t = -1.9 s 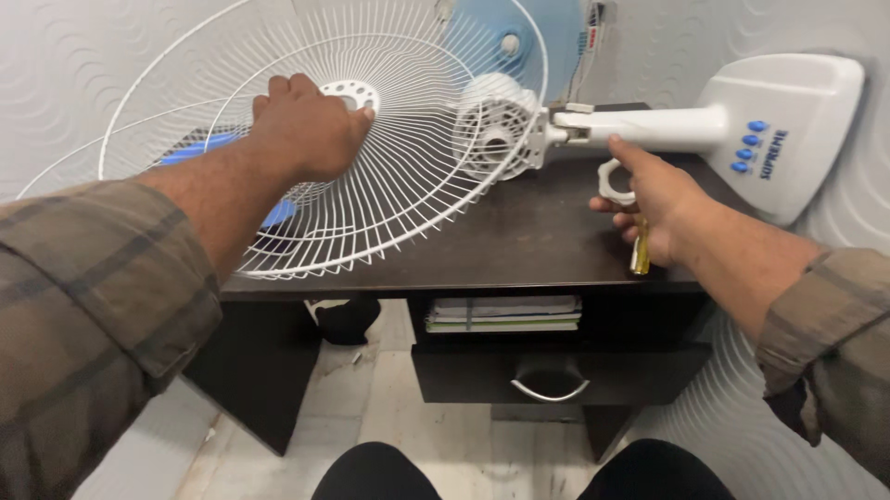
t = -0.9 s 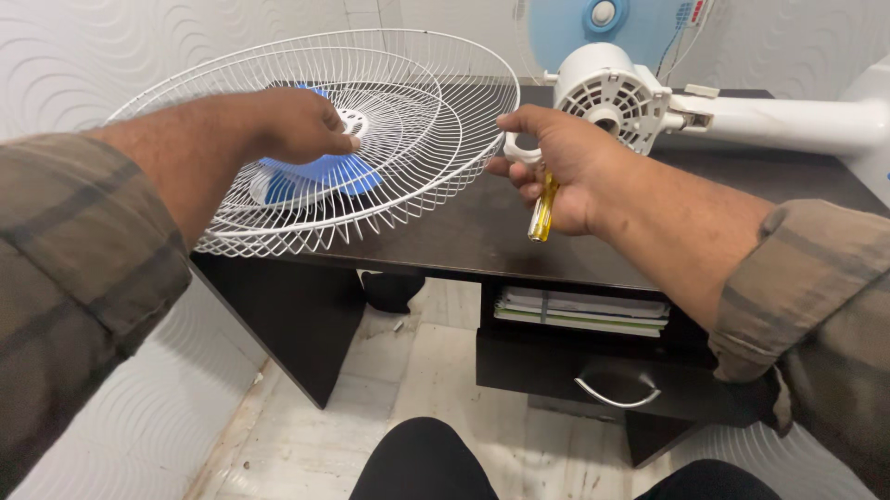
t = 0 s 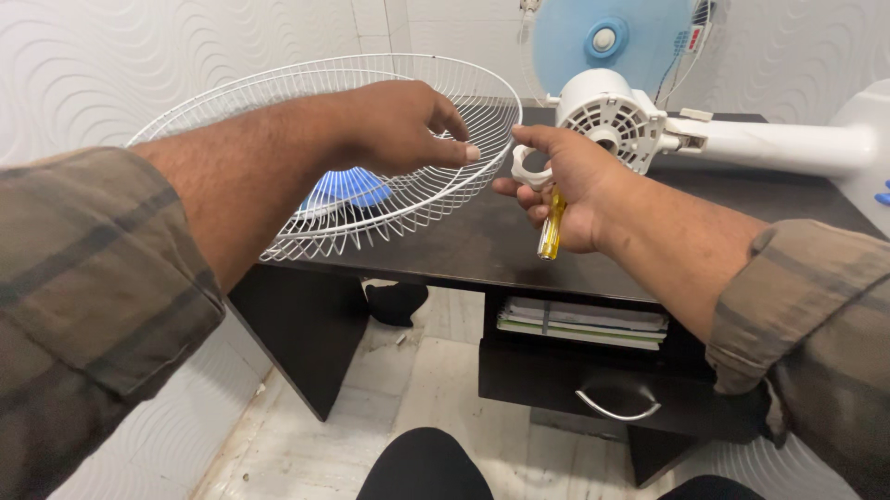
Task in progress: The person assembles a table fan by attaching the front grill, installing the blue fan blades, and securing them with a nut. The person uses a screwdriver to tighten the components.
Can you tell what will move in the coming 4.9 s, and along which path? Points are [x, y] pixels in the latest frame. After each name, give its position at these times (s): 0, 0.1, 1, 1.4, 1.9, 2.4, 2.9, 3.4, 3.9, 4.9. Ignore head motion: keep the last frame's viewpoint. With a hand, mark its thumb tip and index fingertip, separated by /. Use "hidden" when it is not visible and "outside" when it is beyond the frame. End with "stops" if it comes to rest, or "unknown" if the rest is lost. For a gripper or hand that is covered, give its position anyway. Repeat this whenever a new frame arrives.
white fan body with motor and base: [758, 144] [758, 144] [758, 144] [758, 144] [752, 137] [754, 138] [776, 145] [812, 160] [821, 164] [818, 176]
white plastic ring nut: [533, 162] [536, 166] [645, 187] [744, 209] [751, 215] [749, 214] [711, 183] [705, 130] [698, 108] [704, 120]
yellow-handled screwdriver: [552, 224] [557, 226] [659, 247] [755, 268] [766, 279] [765, 282] [721, 268] [712, 238] [704, 217] [707, 224]
left hand: [477, 156]/[456, 136] [482, 166]/[466, 144] [596, 160]/[575, 135] [609, 185]/[566, 144] [599, 174]/[566, 167] [592, 169]/[578, 171] [604, 123]/[589, 128] [631, 63]/[604, 78] [627, 58]/[590, 87] [587, 113]/[581, 107]
right hand: [517, 131]/[510, 155] [522, 131]/[522, 157] [634, 153]/[625, 173] [737, 177]/[733, 199] [741, 187]/[743, 203] [738, 190]/[739, 207] [680, 168]/[676, 186] [654, 137]/[661, 154] [652, 124]/[654, 139] [663, 131]/[663, 152]

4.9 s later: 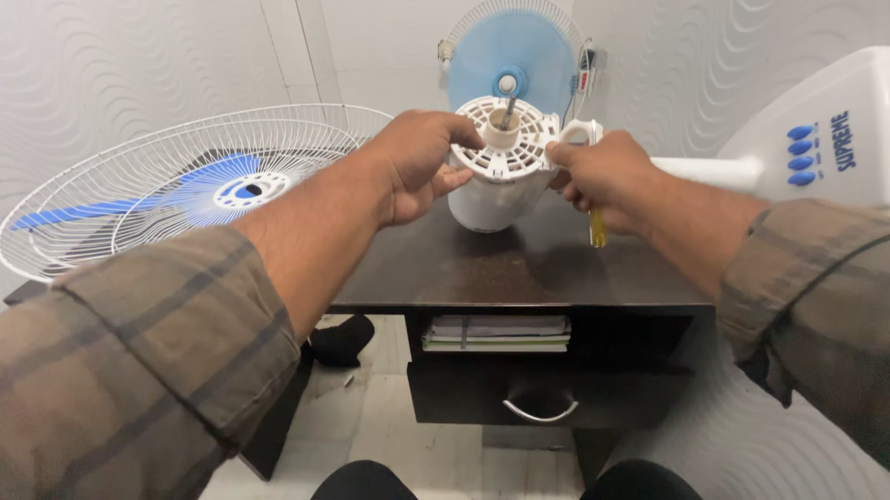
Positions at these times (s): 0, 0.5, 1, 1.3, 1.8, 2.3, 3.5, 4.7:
white fan body with motor and base: [670, 176] [659, 167] [651, 165] [655, 166] [657, 164] [657, 168] [665, 166] [665, 166]
white plastic ring nut: [580, 136] [585, 142] [583, 143] [586, 142] [581, 145] [582, 144] [572, 187] [473, 217]
yellow-handled screwdriver: [597, 225] [583, 229] [565, 231] [565, 234] [575, 234] [576, 233] [569, 277] [500, 275]
left hand: [476, 138]/[476, 133] [469, 186]/[442, 124] [485, 185]/[442, 124] [493, 174]/[447, 124] [482, 179]/[445, 120] [483, 185]/[445, 115] [481, 234]/[453, 182] [400, 242]/[406, 237]
right hand: [549, 148]/[553, 166] [550, 135]/[553, 158] [551, 133]/[552, 155] [556, 127]/[558, 153] [552, 138]/[555, 156] [554, 138]/[557, 160] [555, 170]/[544, 202] [472, 188]/[467, 212]

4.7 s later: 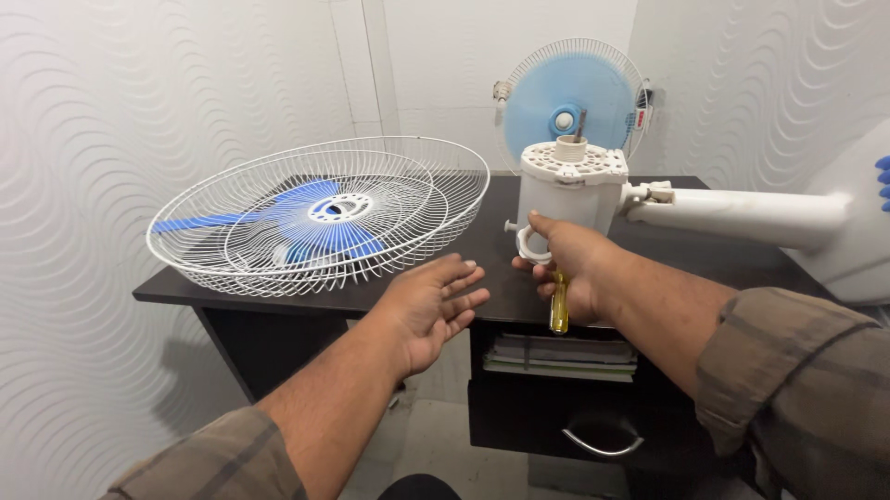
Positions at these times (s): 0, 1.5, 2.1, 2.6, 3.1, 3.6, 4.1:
white wire fan grill with perforated hub: [339, 208] [329, 193] [347, 182] [363, 156] [411, 106] [482, 67] [564, 81]
white plastic ring nut: [534, 243] [485, 231] [500, 216] [518, 189] [578, 150] [655, 123] [718, 157]
yellow-handled screwdriver: [559, 301] [507, 279] [524, 265] [551, 249] [601, 225] [654, 205] [693, 223]
left hand: [467, 263]/[467, 258] [222, 246]/[234, 254] [236, 232]/[248, 239] [254, 224]/[263, 237] [292, 180]/[306, 197] [356, 132]/[369, 155] [435, 112]/[437, 144]
right hand: [535, 215]/[528, 238] [474, 186]/[471, 223] [490, 167]/[486, 202] [509, 130]/[502, 176] [581, 80]/[563, 144] [696, 44]/[672, 124] [822, 75]/[705, 124]

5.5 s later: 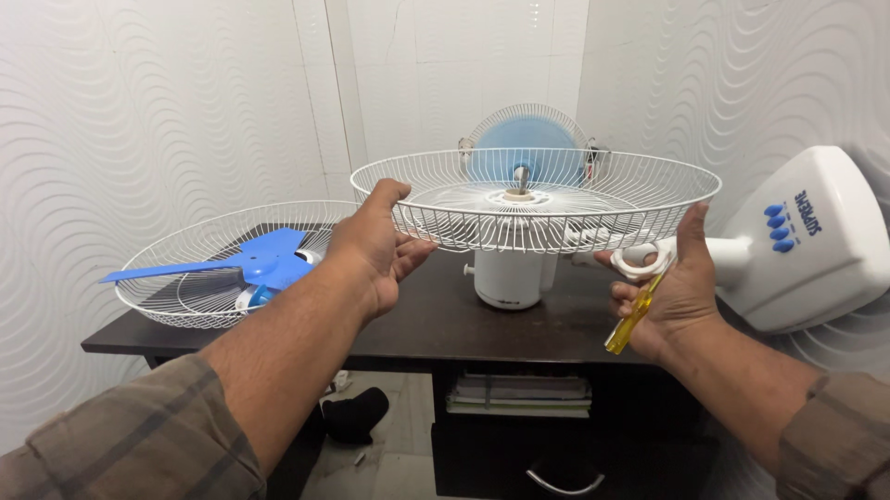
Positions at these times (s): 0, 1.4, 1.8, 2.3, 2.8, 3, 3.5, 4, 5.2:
white plastic ring nut: [641, 256] [767, 187] [717, 186] [715, 195] [694, 223] [685, 226] [692, 222] [693, 213] [676, 235]
yellow-handled screwdriver: [636, 311] [712, 281] [714, 259] [711, 262] [702, 261] [697, 263] [690, 263] [688, 256] [668, 278]
left hand: [401, 186]/[401, 225] [355, 164]/[343, 198] [369, 203]/[354, 208] [369, 198]/[373, 205] [343, 167]/[382, 214] [369, 175]/[408, 193] [371, 183]/[409, 190] [369, 189]/[408, 202] [365, 207]/[418, 225]
right hand: [714, 197]/[626, 229] [732, 174]/[739, 201] [703, 159]/[721, 174] [707, 168]/[719, 184] [697, 166]/[672, 206] [691, 171]/[659, 203] [694, 185]/[692, 211] [695, 178]/[691, 203] [745, 165]/[651, 189]

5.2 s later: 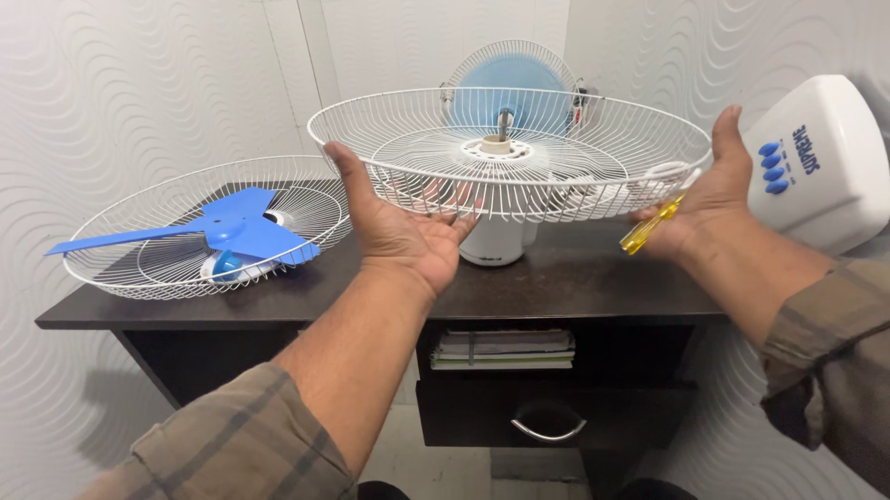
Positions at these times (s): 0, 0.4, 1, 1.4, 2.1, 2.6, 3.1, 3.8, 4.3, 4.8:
white plastic ring nut: [665, 176] [646, 190] [590, 194] [581, 192] [590, 189] [578, 193] [605, 208] [823, 95] [566, 112] [532, 163]
yellow-handled screwdriver: [655, 222] [633, 228] [596, 244] [578, 237] [580, 235] [596, 236] [593, 245] [770, 164] [658, 177] [642, 182]
left hand: [326, 153]/[393, 175] [343, 140]/[399, 149] [338, 136]/[384, 157] [346, 131]/[396, 146] [365, 124]/[403, 127] [348, 133]/[383, 154] [340, 133]/[386, 157] [281, 54]/[241, 66] [476, 137]/[465, 137] [476, 217]/[478, 185]
right hand: [742, 95]/[640, 127] [734, 119]/[646, 134] [730, 148]/[641, 173] [728, 139]/[626, 147] [701, 127]/[611, 129] [729, 140]/[637, 165] [717, 142]/[638, 147] [769, 98]/[844, 80] [553, 108]/[557, 127] [534, 193]/[552, 165]

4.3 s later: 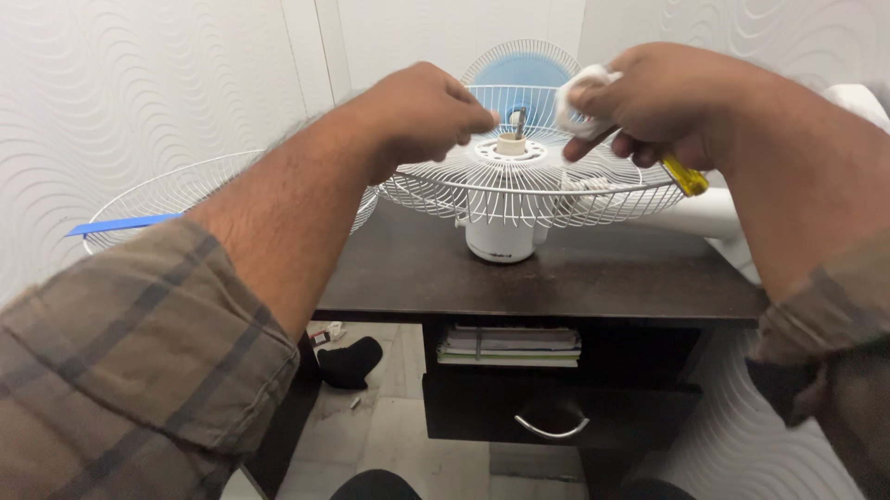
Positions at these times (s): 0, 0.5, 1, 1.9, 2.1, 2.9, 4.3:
white plastic ring nut: [585, 100] [547, 153] [550, 160] [551, 150] [547, 162] [547, 151] [518, 84]
yellow-handled screwdriver: [677, 169] [660, 175] [655, 189] [663, 178] [662, 180] [669, 170] [541, 89]
left hand: [492, 123]/[480, 123] [489, 205]/[491, 173] [491, 224]/[464, 185] [501, 222]/[474, 179] [499, 222]/[472, 181] [497, 221]/[477, 163] [494, 217]/[492, 139]
right hand: [572, 95]/[575, 115] [548, 184]/[567, 156] [548, 181]/[557, 167] [558, 154]/[580, 134] [559, 141]/[580, 138] [547, 173]/[557, 139] [544, 146]/[541, 111]

